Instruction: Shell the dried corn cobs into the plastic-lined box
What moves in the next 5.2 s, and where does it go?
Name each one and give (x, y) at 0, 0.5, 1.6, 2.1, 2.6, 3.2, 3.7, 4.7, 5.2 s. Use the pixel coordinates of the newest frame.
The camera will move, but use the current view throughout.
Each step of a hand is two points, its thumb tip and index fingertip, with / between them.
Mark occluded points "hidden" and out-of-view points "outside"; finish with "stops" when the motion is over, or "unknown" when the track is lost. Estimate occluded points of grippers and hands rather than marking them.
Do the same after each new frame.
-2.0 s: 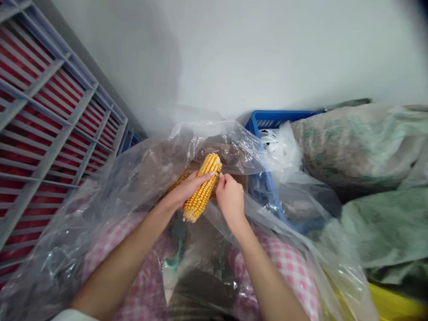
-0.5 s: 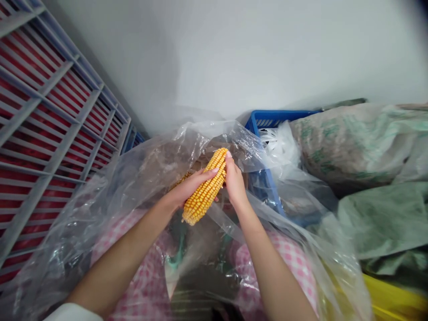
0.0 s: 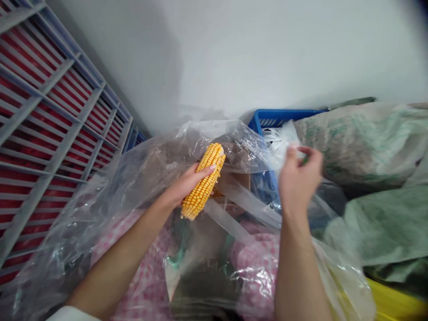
yellow dried corn cob: (203, 181) (212, 186) (207, 188) (205, 179) (215, 185) (215, 189) (223, 189) (212, 186) (220, 193)
small green-handled screwdriver: (303, 161) hidden hidden (231, 162) hidden hidden hidden (244, 167) (241, 163)
left hand: (216, 168)/(215, 170) (225, 172)/(223, 172) (217, 170)/(221, 181) (211, 162)/(218, 169) (224, 174)/(225, 171) (224, 173)/(227, 177) (234, 183)/(230, 176) (220, 173)/(222, 177) (227, 179)/(233, 193)
right hand: (289, 146)/(293, 149) (234, 152)/(222, 157) (231, 156)/(224, 173) (241, 152)/(229, 161) (243, 150)/(229, 157) (245, 149)/(234, 168) unknown

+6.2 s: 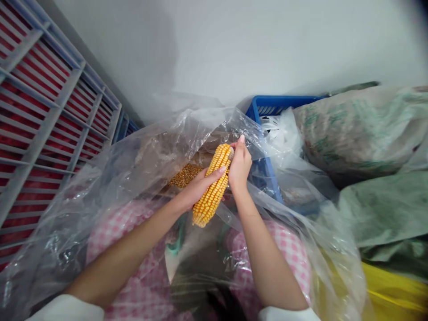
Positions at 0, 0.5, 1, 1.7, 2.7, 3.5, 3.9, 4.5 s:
yellow dried corn cob: (213, 185) (212, 171) (203, 162) (205, 161) hidden (201, 171) (204, 171) (208, 179)
small green-handled screwdriver: (229, 152) (225, 158) (222, 163) (226, 170) (214, 170) (224, 160) (226, 162) hidden
left hand: (226, 170)/(226, 177) (210, 153)/(218, 162) (198, 145)/(205, 153) (204, 151)/(201, 157) unknown
right hand: (243, 138)/(228, 149) (251, 138)/(238, 142) (224, 157)/(220, 166) (223, 163)/(225, 171) (215, 172)/(215, 175) (228, 162)/(229, 174) (228, 165)/(232, 181) (220, 166)/(221, 173)

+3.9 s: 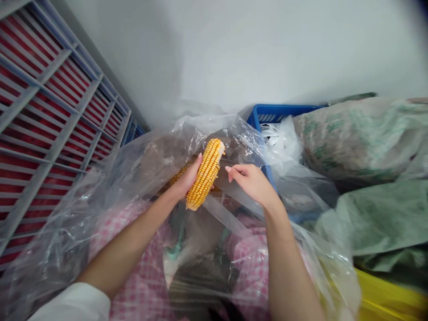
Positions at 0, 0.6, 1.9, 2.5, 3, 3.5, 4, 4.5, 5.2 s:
yellow dried corn cob: (205, 174) (209, 182) (206, 172) (213, 175) (209, 173) stops
small green-handled screwdriver: (226, 166) hidden (225, 162) (226, 163) (244, 161) (232, 160) stops
left hand: (202, 155)/(214, 172) (204, 164)/(217, 168) (197, 155)/(214, 162) (201, 158)/(217, 161) (201, 155)/(220, 164) (203, 156)/(221, 162) (202, 158)/(220, 159) (199, 155)/(223, 165) (201, 157)/(223, 171)
right hand: (228, 169)/(231, 183) (221, 170)/(221, 176) (228, 163)/(232, 174) (226, 165)/(225, 171) (234, 153)/(238, 163) (222, 156)/(226, 166) (221, 156)/(224, 163) (219, 153)/(224, 160) (218, 157)/(226, 161)

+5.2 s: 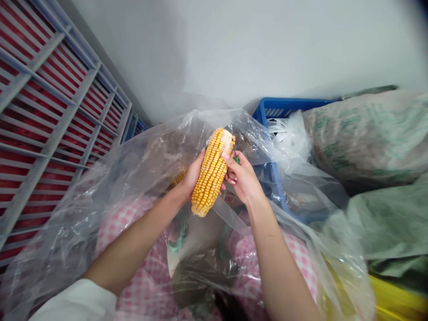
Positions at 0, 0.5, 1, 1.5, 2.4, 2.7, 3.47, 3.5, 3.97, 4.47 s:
yellow dried corn cob: (212, 172) (210, 171) (211, 171) (209, 169) (213, 171) (214, 173) (213, 173) (213, 174) (217, 174) (200, 156)
left hand: (204, 153)/(228, 169) (205, 151)/(227, 166) (205, 151)/(228, 166) (208, 150)/(227, 164) (211, 160)/(226, 173) (210, 161)/(227, 176) (212, 164)/(225, 176) (212, 164)/(225, 176) (215, 160)/(233, 177) (188, 135)/(202, 152)
right hand: (223, 154)/(231, 158) (226, 157)/(235, 160) (225, 159)/(234, 160) (231, 156)/(237, 161) (226, 165)/(228, 167) (223, 167)/(226, 167) (221, 169)/(219, 163) (221, 169)/(220, 164) (225, 159)/(227, 170) (247, 148)/(235, 162)

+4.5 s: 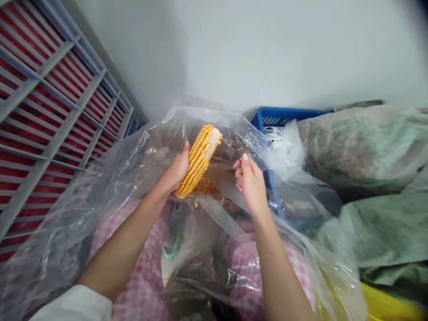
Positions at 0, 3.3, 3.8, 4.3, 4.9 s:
yellow dried corn cob: (199, 161) (208, 173) stops
left hand: (188, 141)/(201, 158) (202, 155)/(210, 160) (200, 153)/(208, 159) (199, 153)/(209, 160) unknown
right hand: (245, 155)/(233, 168) (222, 163)/(219, 163) (221, 163)/(218, 160) stops

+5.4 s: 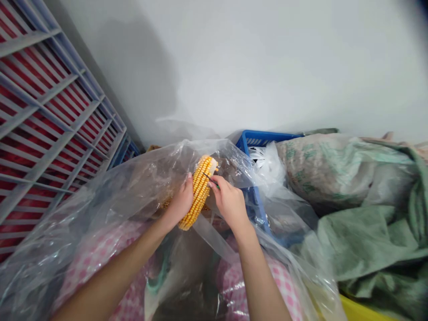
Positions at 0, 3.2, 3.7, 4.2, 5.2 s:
small green-handled screwdriver: (213, 182) (224, 183) stops
right hand: (211, 184)/(208, 180) (207, 181)/(216, 182) (222, 173)/(213, 181) (214, 173)/(212, 177) (230, 169)/(214, 173)

